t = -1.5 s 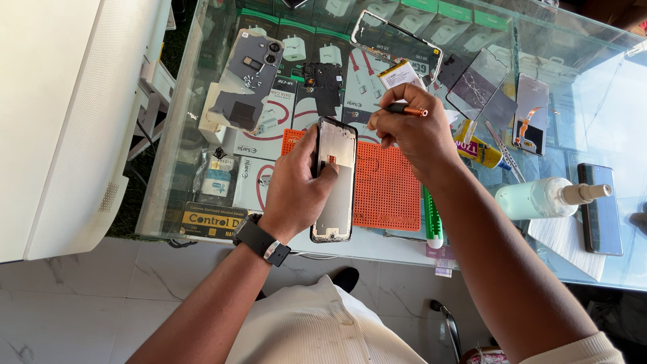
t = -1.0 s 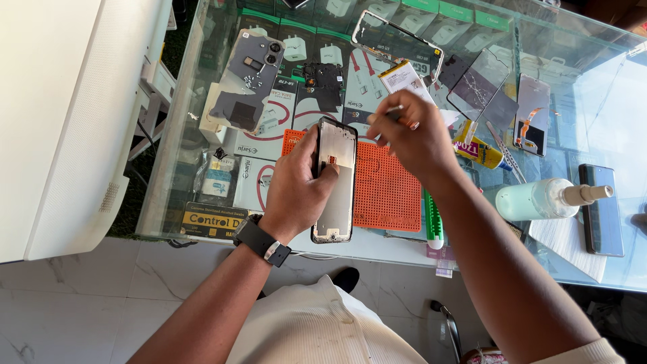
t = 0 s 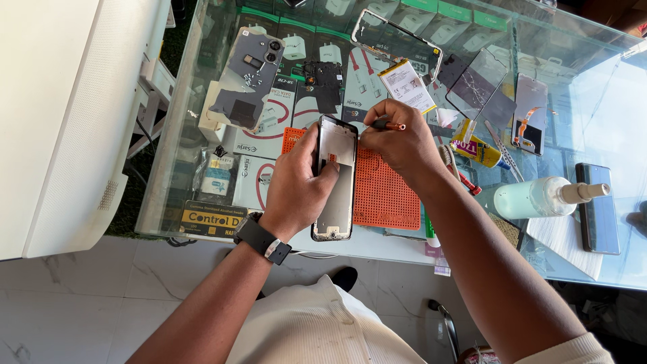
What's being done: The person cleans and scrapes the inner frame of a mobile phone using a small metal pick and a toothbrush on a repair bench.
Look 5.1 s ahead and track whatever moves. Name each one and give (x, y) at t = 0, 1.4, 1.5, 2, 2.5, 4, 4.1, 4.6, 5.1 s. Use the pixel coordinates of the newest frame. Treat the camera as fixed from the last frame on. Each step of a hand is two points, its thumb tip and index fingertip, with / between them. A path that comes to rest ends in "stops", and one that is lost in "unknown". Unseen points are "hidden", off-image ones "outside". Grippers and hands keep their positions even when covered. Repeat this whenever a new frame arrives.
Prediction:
phone inner frame: (335, 179) (328, 203) stops
black and orange metal pick tool: (381, 125) (397, 167) (394, 176) (386, 185) stops
left hand: (335, 161)/(334, 132) (323, 177)/(321, 132) (326, 176)/(320, 128) (325, 177)/(317, 131) stops
right hand: (360, 137)/(363, 126) (375, 162)/(375, 154) (375, 171)/(382, 166) (367, 176)/(375, 179) stops

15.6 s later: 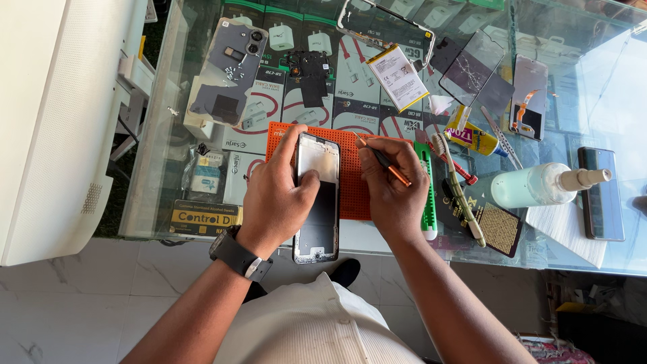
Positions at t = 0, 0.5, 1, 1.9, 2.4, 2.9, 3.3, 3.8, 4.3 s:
phone inner frame: (317, 199) (317, 199) (316, 200) (293, 171) (296, 157) (298, 153) (298, 154) (298, 149) (297, 146)
black and orange metal pick tool: (384, 161) (379, 167) (386, 157) (388, 166) (387, 188) (381, 190) (382, 195) (375, 198) (376, 198)
left hand: (310, 173)/(302, 126) (309, 173)/(301, 126) (317, 176)/(313, 123) (350, 196)/(320, 106) (319, 181)/(314, 114) (320, 184)/(329, 137) (320, 186)/(328, 137) (324, 185)/(336, 154) (323, 183)/(333, 152)
right hand: (364, 152)/(368, 147) (356, 159)/(362, 159) (364, 154)/(366, 142) (371, 158)/(374, 153) (368, 178)/(363, 170) (365, 178)/(369, 181) (362, 188)/(371, 188) (357, 192)/(364, 193) (356, 189)/(364, 192)

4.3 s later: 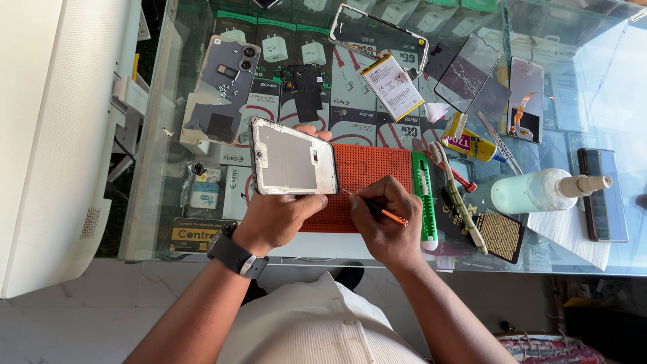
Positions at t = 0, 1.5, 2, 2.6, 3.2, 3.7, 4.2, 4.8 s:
left hand: (322, 195)/(331, 164) (318, 196)/(330, 169) (317, 198)/(327, 165) (316, 197)/(328, 166) (318, 196)/(330, 166) (317, 196)/(324, 152) (317, 196)/(329, 171) (316, 197)/(329, 169)

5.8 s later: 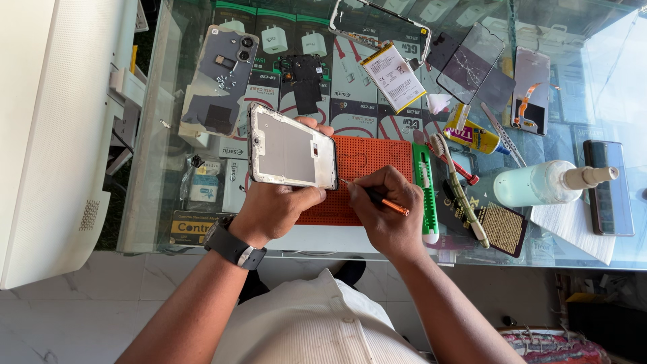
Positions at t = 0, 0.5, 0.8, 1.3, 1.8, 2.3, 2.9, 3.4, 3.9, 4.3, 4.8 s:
black and orange metal pick tool: (376, 197) (377, 195) (377, 194) (378, 199) (377, 196) (379, 192) (374, 213) (364, 197) (361, 180) (363, 195) (362, 167)
left hand: (317, 193)/(329, 171) (315, 193)/(328, 171) (316, 194)/(328, 164) (317, 192)/(329, 169) (317, 192)/(327, 152) (319, 190)/(330, 160) (319, 190)/(330, 160) (318, 190)/(328, 161) (318, 193)/(319, 135) (317, 189)/(327, 150) (317, 192)/(326, 163)
right hand: (354, 189)/(360, 192) (356, 188)/(362, 189) (355, 183)/(362, 186) (357, 190)/(362, 193) (352, 187)/(357, 187) (362, 188)/(371, 183) (356, 210)/(365, 207) (349, 189)/(359, 187) (348, 174)/(358, 173) (350, 187)/(359, 185) (352, 164)/(360, 161)

